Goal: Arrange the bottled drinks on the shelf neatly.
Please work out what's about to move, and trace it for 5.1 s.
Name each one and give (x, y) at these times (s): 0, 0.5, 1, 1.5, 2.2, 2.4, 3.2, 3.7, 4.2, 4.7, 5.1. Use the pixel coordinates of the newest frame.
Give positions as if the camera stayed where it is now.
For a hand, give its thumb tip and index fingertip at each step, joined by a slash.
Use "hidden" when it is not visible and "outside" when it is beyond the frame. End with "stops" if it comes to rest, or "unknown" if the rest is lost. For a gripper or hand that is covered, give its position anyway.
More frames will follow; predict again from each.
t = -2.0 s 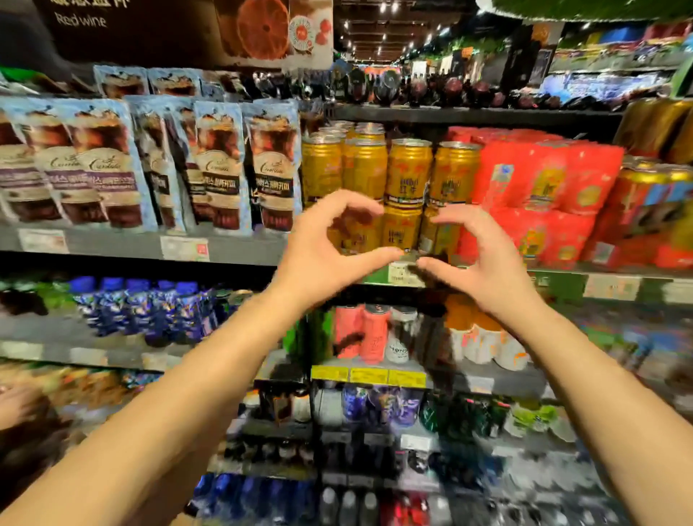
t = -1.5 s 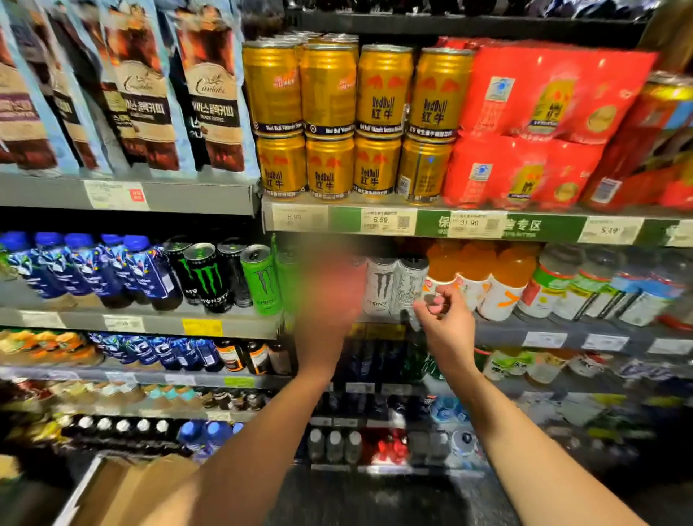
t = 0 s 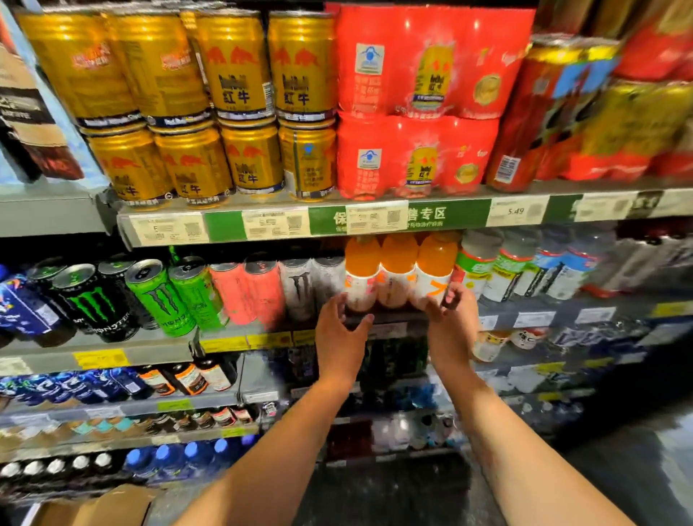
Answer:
left hand: (371, 315)/(346, 296) (380, 299)/(352, 287) (402, 304)/(390, 294) (478, 300)/(464, 291) (480, 283)/(457, 281) (500, 285)/(489, 286) (548, 281)/(512, 270) (553, 286)/(529, 279) (561, 295)/(544, 294) (633, 296)/(611, 283) (636, 280)/(607, 270)
right hand: (428, 298)/(438, 295) (435, 288)/(446, 276) (464, 304)/(467, 297) (512, 293)/(520, 280) (503, 300)/(508, 275) (546, 289)/(554, 277) (552, 290)/(570, 272) (559, 285)/(570, 271) (578, 295)/(590, 283) (663, 279)/(675, 280) (655, 282)/(658, 267)

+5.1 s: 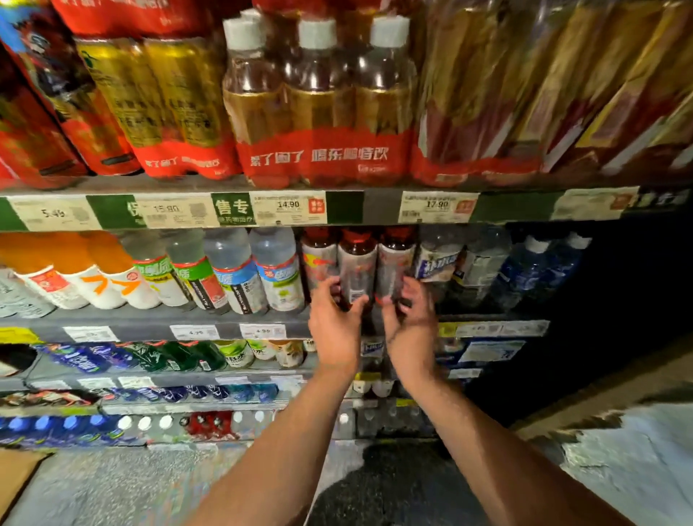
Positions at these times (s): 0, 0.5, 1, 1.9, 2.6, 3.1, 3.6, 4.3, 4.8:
left hand: (368, 295)/(342, 281) (384, 296)/(367, 291) (441, 292)/(412, 270) (517, 312)/(499, 287) (490, 294)/(475, 281) (466, 284)/(415, 263) (433, 289)/(413, 262) (450, 289)/(410, 259) (461, 300)/(417, 274)
right hand: (389, 299)/(405, 281) (410, 301)/(423, 283) (467, 288)/(497, 274) (542, 293)/(564, 285) (534, 294)/(560, 280) (492, 296)/(510, 280) (444, 287)/(495, 269) (460, 298)/(507, 275) (462, 298)/(505, 273)

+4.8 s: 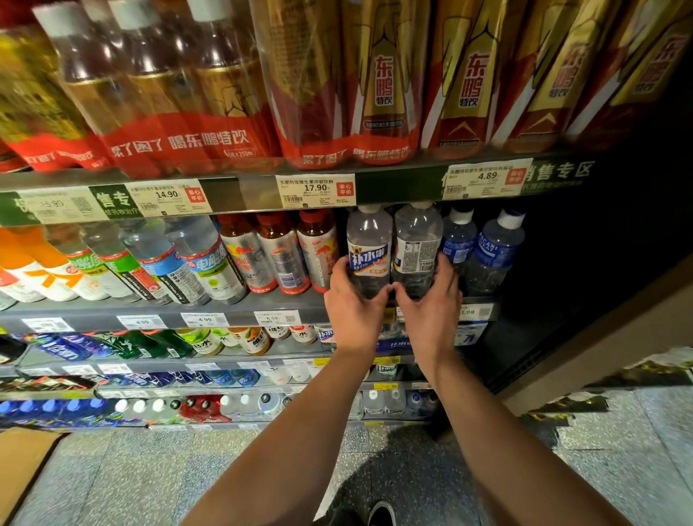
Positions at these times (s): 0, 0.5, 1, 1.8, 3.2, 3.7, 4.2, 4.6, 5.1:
left hand: (394, 285)/(349, 259) (375, 310)/(345, 269) (277, 384)/(262, 363) (337, 339)/(324, 330) (255, 339)/(234, 335) (265, 342)/(258, 333) (279, 340)/(266, 325) (286, 327)/(265, 321) (289, 333)/(267, 323)
right hand: (396, 283)/(441, 256) (404, 288)/(440, 266) (333, 378)/(362, 365) (355, 349)/(369, 339) (285, 330)/(317, 327) unknown

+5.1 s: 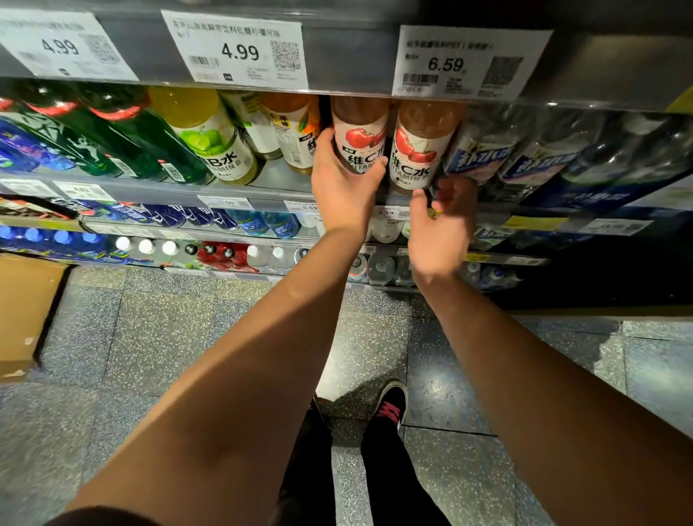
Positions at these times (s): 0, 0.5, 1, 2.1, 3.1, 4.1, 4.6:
peach-colored vitamin water bottle: (360, 136) (370, 148) (378, 152) stops
orange vitamin water bottle: (295, 132) (295, 132) (296, 130) (320, 143) stops
yellow-green vitamin water bottle: (208, 138) (208, 138) (206, 134) (203, 131) (190, 127) (190, 127) (206, 129)
left hand: (385, 158)/(339, 136) (353, 186)/(325, 154) (239, 161)/(204, 166) (229, 169)/(211, 167) (230, 154)/(185, 135) (226, 160)/(191, 131) (235, 170)/(205, 137)
right hand: (420, 190)/(438, 191) (373, 181)/(385, 184) (282, 144)/(341, 128) (265, 173)/(279, 172) (245, 132)/(274, 117) (230, 159)/(289, 155) (249, 180)/(285, 167)

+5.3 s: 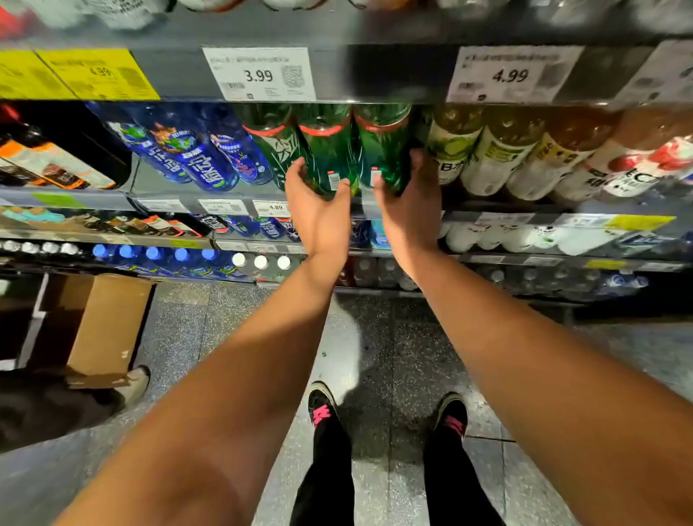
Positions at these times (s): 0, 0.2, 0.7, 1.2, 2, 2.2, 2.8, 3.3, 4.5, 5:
green bottle with red ring: (383, 145) (387, 140) (392, 145) (396, 144) (398, 145) (398, 145) (399, 151) (389, 156) stops
green bottle with red ring: (276, 145) (276, 145) (276, 145) (276, 145) (281, 149) (284, 144) (288, 150) stops
blue bottle with cartoon label: (238, 146) (238, 146) (238, 146) (238, 146) (238, 146) (238, 146) (238, 146) (238, 146) (201, 146) (227, 146)
blue bottle with cartoon label: (146, 144) (146, 144) (146, 144) (146, 144) (146, 144) (146, 144) (146, 144) (144, 148) (123, 146) (118, 144)
left hand: (346, 184)/(306, 166) (340, 172)/(310, 151) (329, 173)/(305, 152) (350, 165)/(318, 145) (304, 176)/(262, 160) (310, 164)/(266, 152) (300, 178)/(263, 159) (166, 182)/(139, 170) (159, 175)/(129, 156) (157, 176)/(124, 159)
right hand: (378, 177)/(408, 158) (360, 160)/(407, 136) (357, 162)/(402, 138) (366, 164)/(408, 141) (365, 164)/(410, 136) (366, 165)/(407, 140) (366, 176)/(418, 156) (206, 202)/(238, 183) (168, 159)/(205, 159) (214, 170)/(247, 157)

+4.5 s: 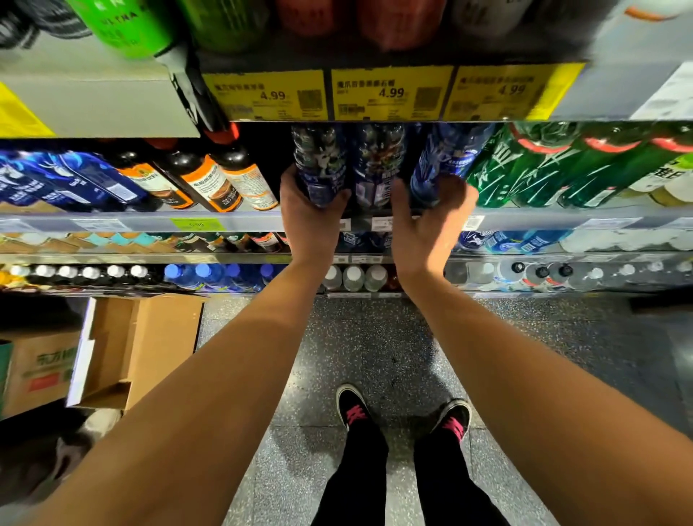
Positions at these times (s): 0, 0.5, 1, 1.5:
left hand: (347, 193)/(304, 173) (347, 194)/(303, 177) (348, 206)/(307, 174) (399, 241)/(370, 219)
right hand: (395, 177)/(431, 176) (412, 186)/(447, 170) (404, 196)/(449, 170) (447, 221)/(474, 196)

